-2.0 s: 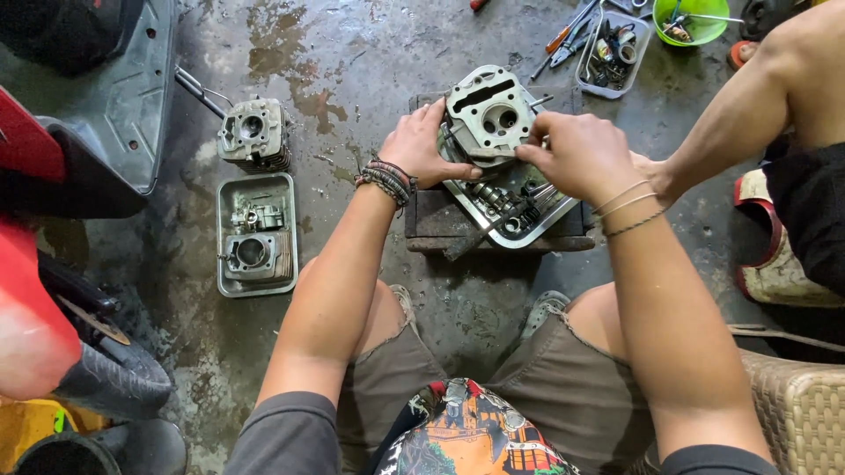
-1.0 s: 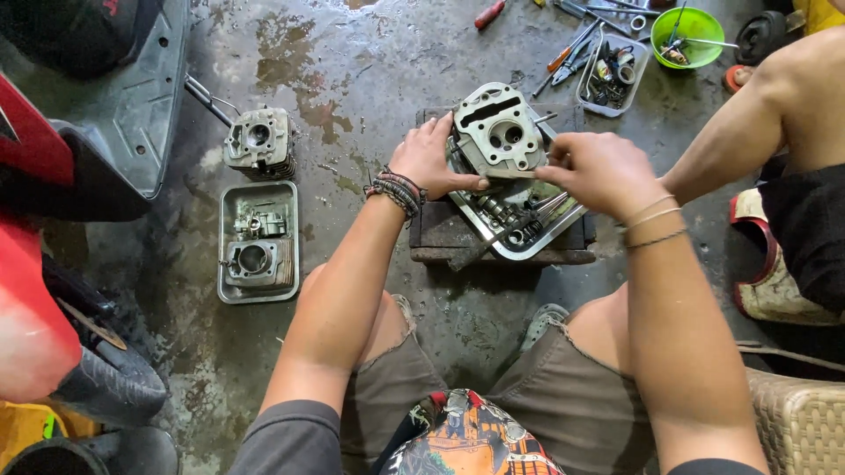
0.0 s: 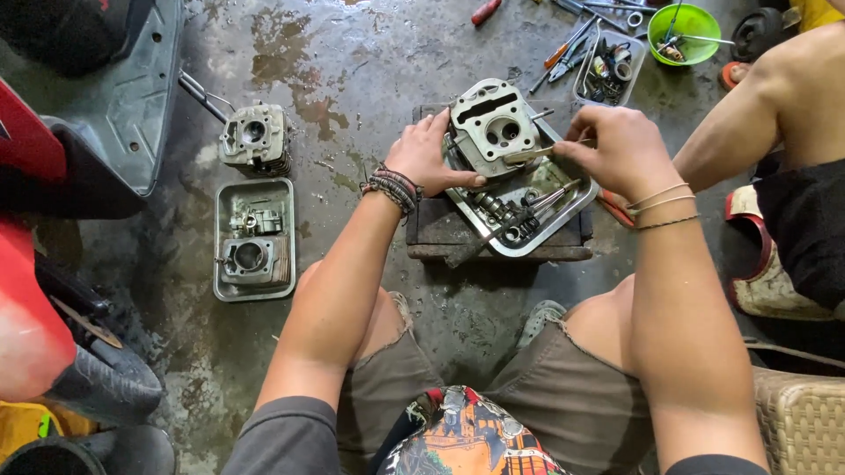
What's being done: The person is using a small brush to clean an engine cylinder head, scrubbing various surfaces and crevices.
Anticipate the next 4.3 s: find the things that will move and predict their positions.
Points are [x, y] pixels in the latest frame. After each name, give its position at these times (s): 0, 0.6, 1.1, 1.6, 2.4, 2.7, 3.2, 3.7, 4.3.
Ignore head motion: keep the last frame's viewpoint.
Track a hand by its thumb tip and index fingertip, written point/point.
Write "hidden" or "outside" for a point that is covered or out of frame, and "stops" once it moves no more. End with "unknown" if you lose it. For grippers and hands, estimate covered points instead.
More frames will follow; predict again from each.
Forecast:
small cleaning brush: [535, 153] [511, 161] [524, 153] [556, 150] [546, 154] [541, 152] [531, 136] [528, 165] [534, 170]
left hand: [486, 180]/[446, 110] [485, 181]/[446, 110] [483, 180]/[445, 110] [477, 185]/[442, 85] [482, 181]/[447, 90] stops
right hand: [560, 152]/[576, 146] [532, 148]/[542, 138] [545, 145]/[558, 137] [582, 152]/[590, 152] [568, 158]/[576, 167] [566, 156]/[573, 159] [557, 142]/[566, 144] [551, 168]/[559, 173] [562, 163]/[577, 158]

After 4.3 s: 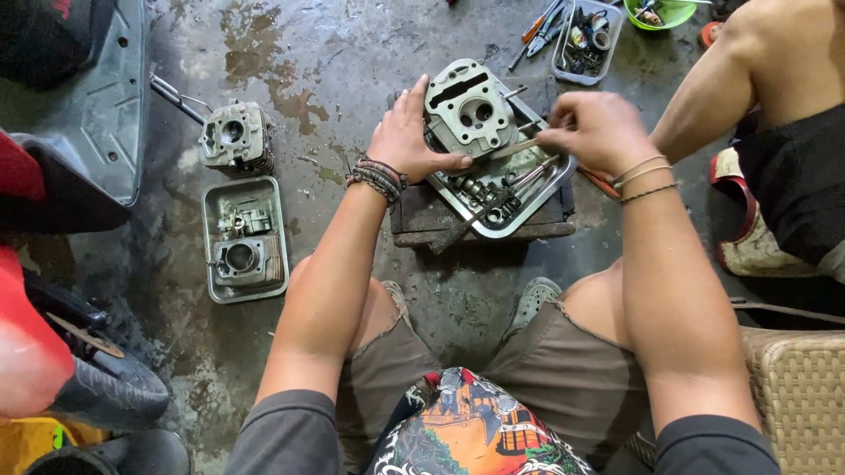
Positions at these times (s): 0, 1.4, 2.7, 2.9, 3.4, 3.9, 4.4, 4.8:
small cleaning brush: [518, 148] [539, 117] [533, 136] [546, 145] [538, 152] [554, 119] [571, 78] [526, 81]
left hand: [467, 165]/[423, 75] [468, 164]/[424, 73] [468, 161]/[424, 69] [467, 161]/[424, 68] [470, 161]/[447, 53] [477, 149]/[480, 43] [479, 104]/[429, 36] [430, 95]/[410, 68]
right hand: [545, 138]/[560, 132] [571, 120]/[572, 123] [552, 152]/[543, 137] [568, 155]/[556, 145] [561, 164]/[551, 151] [574, 136]/[564, 119] [589, 109]/[580, 78] [549, 121]/[541, 84]

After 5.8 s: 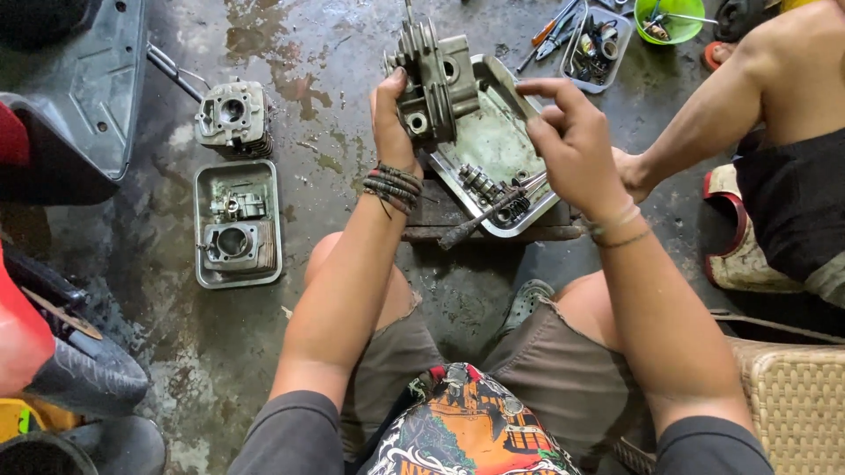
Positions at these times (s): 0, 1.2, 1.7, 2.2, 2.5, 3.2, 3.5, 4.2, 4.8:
finned metal cylinder head: [433, 86] [447, 95] [402, 83] [452, 97] [421, 90] [422, 87] [429, 91] [438, 88] [416, 87]
small cleaning brush: [511, 87] [490, 71] [498, 118] [493, 129] [490, 136] [478, 123] [494, 54] [500, 70] [501, 89]
left hand: [393, 79]/[406, 76] [407, 90]/[429, 86] [364, 79]/[387, 74] [437, 98]/[406, 72] [396, 100]/[368, 67] [411, 105]/[364, 60] [396, 106]/[372, 82] [404, 88]/[391, 80] [378, 93]/[373, 92]
right hand: [538, 122]/[520, 91] [508, 101]/[492, 65] [523, 145]/[498, 118] [498, 106]/[478, 64] [529, 168]/[500, 138] [505, 155]/[480, 116] [518, 96]/[498, 52] [523, 108]/[503, 66] [529, 125]/[503, 90]

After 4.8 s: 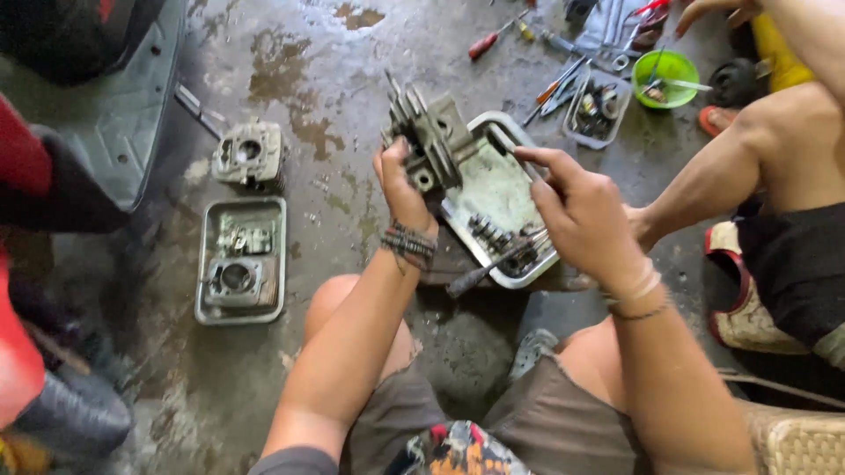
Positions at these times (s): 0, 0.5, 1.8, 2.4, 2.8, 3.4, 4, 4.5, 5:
finned metal cylinder head: [429, 139] [420, 135] [409, 144] [405, 142] [411, 153] [407, 152] [402, 148] [420, 156] [427, 156]
small cleaning brush: [515, 153] [492, 203] [495, 173] [531, 149] [470, 155] [473, 155] [478, 163] [472, 158] [477, 143]
left hand: [393, 143]/[388, 140] [387, 131]/[406, 128] [347, 131]/[409, 125] [340, 125]/[415, 125] [349, 141]/[414, 136] [349, 139]/[401, 138] [347, 136]/[397, 134] [371, 141]/[412, 144] [382, 138]/[421, 142]
right hand: [540, 187]/[516, 154] [519, 230]/[494, 203] [526, 177]/[516, 173] [559, 155]/[554, 151] [499, 170]/[492, 163] [500, 166]/[497, 162] [507, 169]/[506, 168] [497, 167]/[502, 157] [500, 163]/[499, 163]

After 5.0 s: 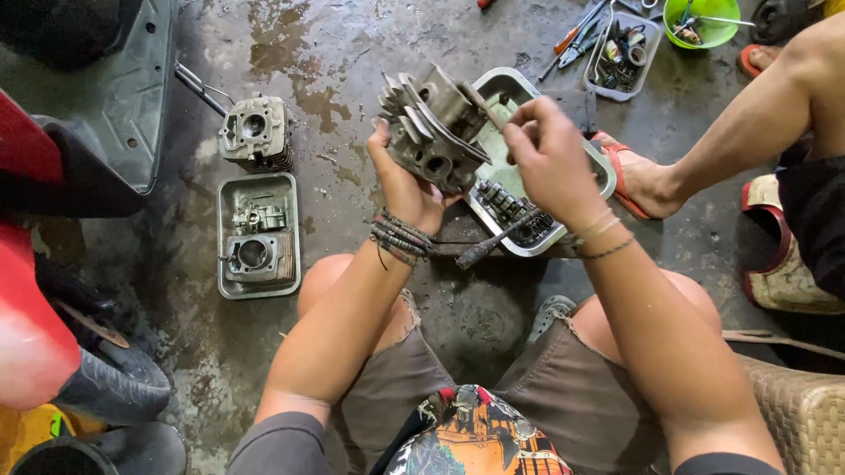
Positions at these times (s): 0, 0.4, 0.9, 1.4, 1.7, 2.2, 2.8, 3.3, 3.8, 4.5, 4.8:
finned metal cylinder head: [433, 128] [416, 120] [417, 111] [467, 136] [469, 139] [470, 155] [461, 170] [446, 165] [434, 149] [391, 103] [419, 113]
small cleaning brush: [486, 110] [507, 133] [523, 145] [538, 110] [516, 143] [518, 135] [542, 123] [556, 115] [565, 90] [531, 94] [511, 110]
left hand: [383, 111]/[428, 113] [364, 111]/[409, 107] [355, 106]/[395, 99] [433, 137]/[443, 101] [433, 140]/[448, 99] [438, 162]/[461, 88] [416, 181]/[460, 96] [386, 155]/[455, 100] [363, 140]/[445, 99] [322, 128]/[403, 73] [355, 122]/[430, 84]
right hand: [512, 129]/[511, 129] [543, 143]/[543, 140] [562, 151]/[560, 152] [565, 92]/[585, 107] [546, 132]/[556, 140] [538, 125]/[548, 134] [569, 107]/[589, 111] [582, 89]/[610, 102] [597, 82]/[606, 104] [571, 119]/[555, 94] [556, 121]/[539, 106]

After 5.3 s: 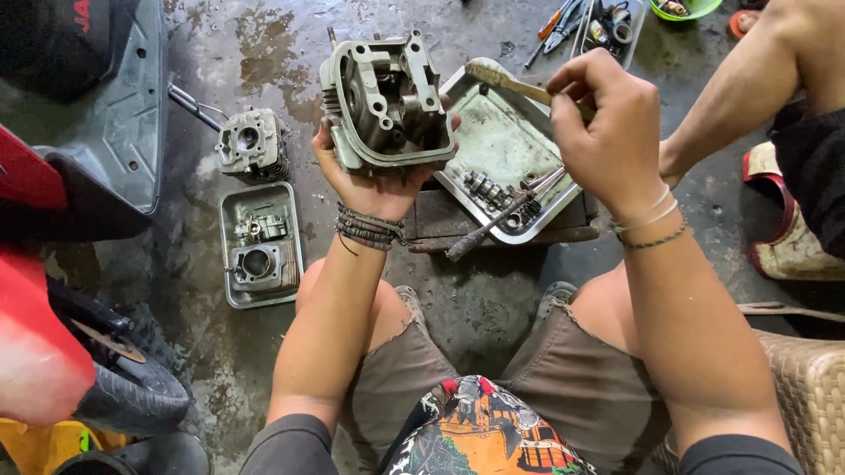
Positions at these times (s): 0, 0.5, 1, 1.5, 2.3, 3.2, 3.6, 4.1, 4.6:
finned metal cylinder head: [389, 103] [390, 103] [380, 101] [378, 101] [390, 102] [381, 101] [371, 101] [400, 106] [411, 109]
small cleaning brush: [512, 86] [454, 123] [439, 124] [429, 110] [490, 110] [435, 127] [431, 121] [438, 125] [440, 139]
left hand: [327, 125]/[392, 76] [330, 123]/[392, 87] [322, 121]/[380, 86] [326, 118]/[379, 90] [336, 117]/[390, 87] [315, 104]/[383, 95] [306, 107]/[370, 95] [333, 105]/[395, 102] [357, 118]/[422, 103]
right hand: [567, 99]/[554, 89] [496, 140]/[483, 118] [487, 147]/[468, 129] [470, 125]/[457, 105] [524, 111]/[528, 111] [464, 139]/[460, 149] [464, 132]/[461, 152] [467, 131]/[469, 149] [472, 135]/[482, 139]

